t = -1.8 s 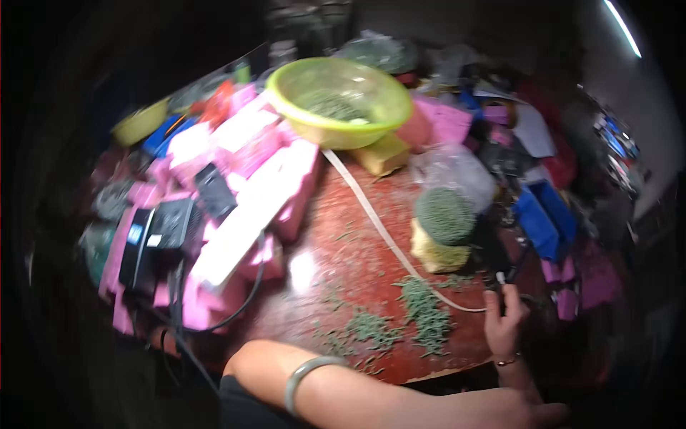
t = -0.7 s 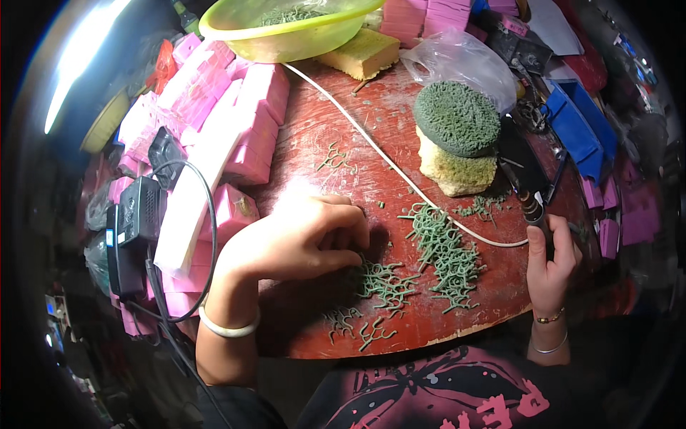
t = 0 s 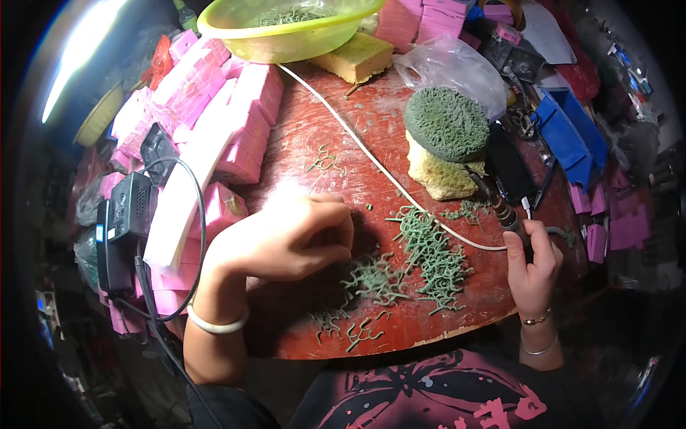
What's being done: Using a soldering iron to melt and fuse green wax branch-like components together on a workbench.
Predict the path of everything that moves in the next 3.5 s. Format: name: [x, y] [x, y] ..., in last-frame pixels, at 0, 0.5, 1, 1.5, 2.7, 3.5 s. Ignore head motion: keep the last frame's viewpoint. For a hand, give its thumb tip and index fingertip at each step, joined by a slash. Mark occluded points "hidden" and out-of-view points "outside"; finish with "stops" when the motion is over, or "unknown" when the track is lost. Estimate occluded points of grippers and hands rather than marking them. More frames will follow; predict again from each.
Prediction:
soldering iron: [507, 217] [506, 214] [503, 217] [503, 219] [498, 219] [494, 230]
green wax branch piece: [370, 276] [351, 227] [358, 234] [381, 241] [400, 234] [399, 217]
left hand: [338, 259]/[338, 247] [324, 234]/[317, 224] [321, 248]/[304, 235] [354, 245]/[373, 225] [368, 242]/[367, 230] [372, 238]/[392, 203]

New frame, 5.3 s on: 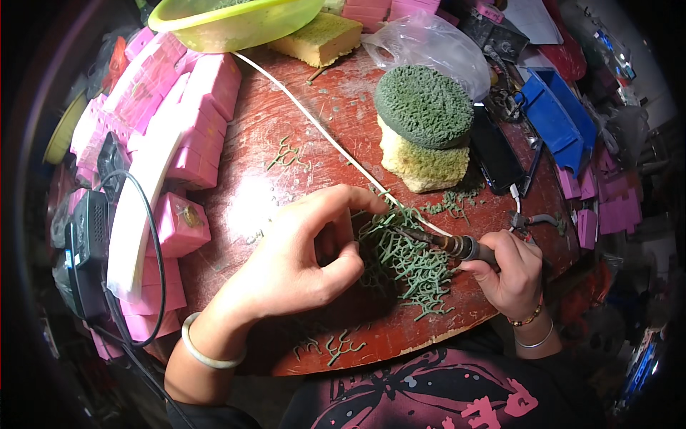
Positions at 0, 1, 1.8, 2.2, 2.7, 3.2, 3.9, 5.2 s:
soldering iron: [461, 248] [466, 247] [471, 246] [486, 212] stops
green wax branch piece: [376, 227] [379, 224] [377, 223] [377, 209] [378, 206] [378, 207] [389, 216] [389, 216]
left hand: [343, 254]/[373, 215] [341, 255]/[366, 217] [342, 254]/[370, 216] [352, 239]/[368, 192] [361, 231]/[364, 174] [357, 228]/[364, 177] [359, 236]/[370, 206] [329, 269]/[333, 257]
right hand: [456, 266]/[483, 249] [465, 260]/[492, 246] [465, 259]/[490, 246] [485, 228]/[505, 229] stops

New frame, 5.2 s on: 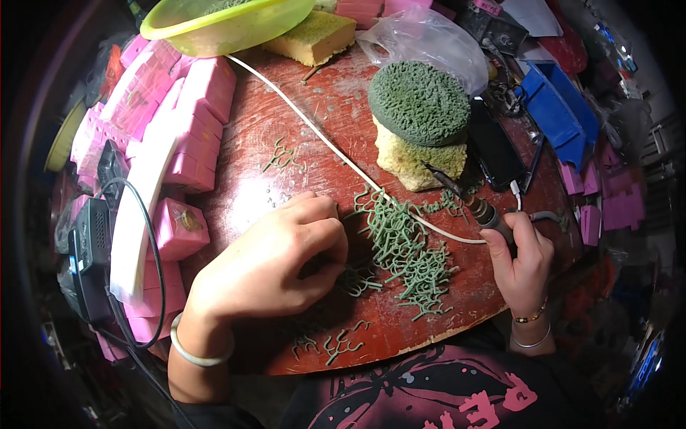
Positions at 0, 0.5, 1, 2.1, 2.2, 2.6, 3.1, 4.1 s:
soldering iron: [483, 213] [484, 213] [483, 213] [466, 244] [465, 244] [462, 244] [469, 234] [483, 214]
green wax branch piece: [359, 281] [347, 248] [332, 227] [375, 244] [375, 245] [374, 246] [374, 246] [378, 236]
left hand: [325, 270]/[329, 258] [312, 273]/[307, 264] [312, 250]/[300, 244] [361, 271]/[377, 224] stops
right hand: [481, 230]/[502, 227] [480, 232]/[502, 227] [481, 231]/[502, 228] [459, 264]/[487, 246] stops

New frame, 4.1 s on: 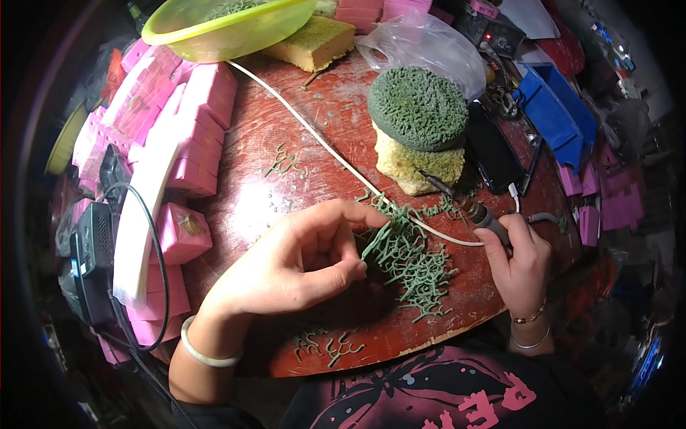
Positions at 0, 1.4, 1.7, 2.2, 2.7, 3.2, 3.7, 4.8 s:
soldering iron: [481, 217] [457, 261] [457, 259] [477, 217] [483, 213] [483, 213] [467, 251] [464, 251]
green wax branch piece: [378, 239] [377, 238] [377, 237] [378, 236] [370, 228] [369, 225] [377, 233] [376, 234]
left hand: [357, 272]/[380, 225] [358, 271]/[377, 223] [358, 271]/[377, 223] [361, 270]/[377, 221] [360, 263]/[371, 204] [356, 257]/[369, 202] [363, 266]/[375, 209] [352, 267]/[376, 204]
right hand: [480, 233]/[502, 231] [451, 278]/[478, 260] [452, 277]/[478, 259] [479, 233]/[500, 231] [483, 229]/[503, 229] [482, 228]/[501, 229] [458, 271]/[485, 249] [458, 270]/[483, 250]

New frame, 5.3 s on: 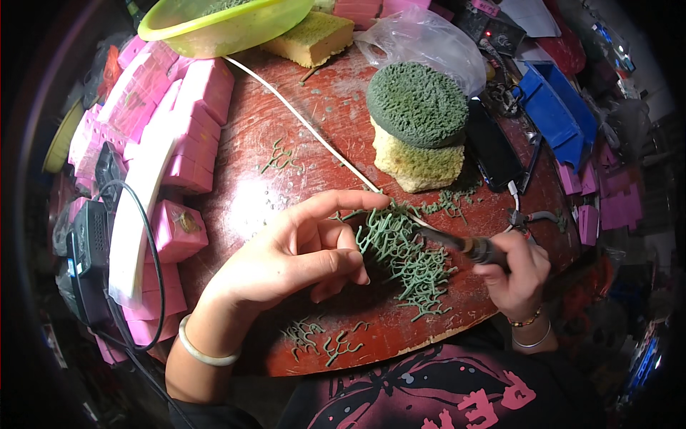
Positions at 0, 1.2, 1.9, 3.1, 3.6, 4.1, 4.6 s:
soldering iron: [478, 250] hidden [479, 219] [482, 217] [484, 228] [478, 240] [481, 222]
green wax branch piece: hidden hidden [328, 250] [368, 207] [374, 213] [374, 215] [376, 219]
left hand: [351, 266]/[375, 202] [344, 282]/[343, 273] [326, 233]/[320, 232] [355, 228]/[368, 215] [360, 232]/[369, 218] [362, 233]/[368, 219] [362, 239]/[365, 220]

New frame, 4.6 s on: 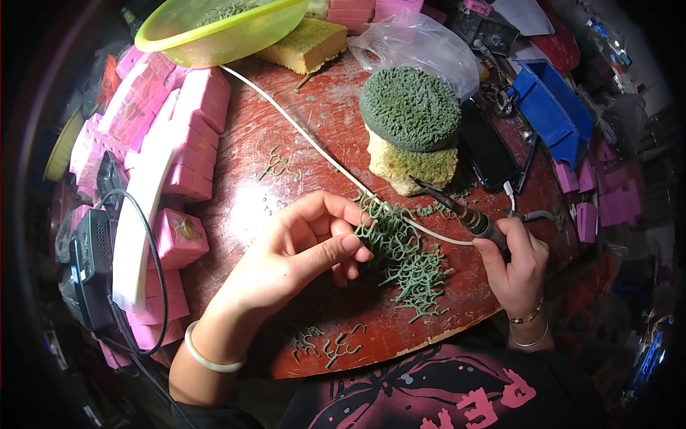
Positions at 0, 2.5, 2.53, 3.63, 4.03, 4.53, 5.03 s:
soldering iron: [477, 223] [481, 216] [485, 216] [470, 250] [467, 251] [465, 251] [486, 246]
green wax branch piece: [371, 223] [376, 240] stops
left hand: [357, 242]/[360, 224] [360, 248]/[364, 225] [360, 249]/[364, 225] [364, 256]/[366, 224] [364, 254]/[364, 223] unknown
right hand: [471, 241]/[497, 232] [475, 233]/[496, 232] [477, 232]/[498, 232] [460, 268]/[487, 248] [458, 268]/[485, 248] [457, 268]/[484, 248] [465, 260]/[492, 244]

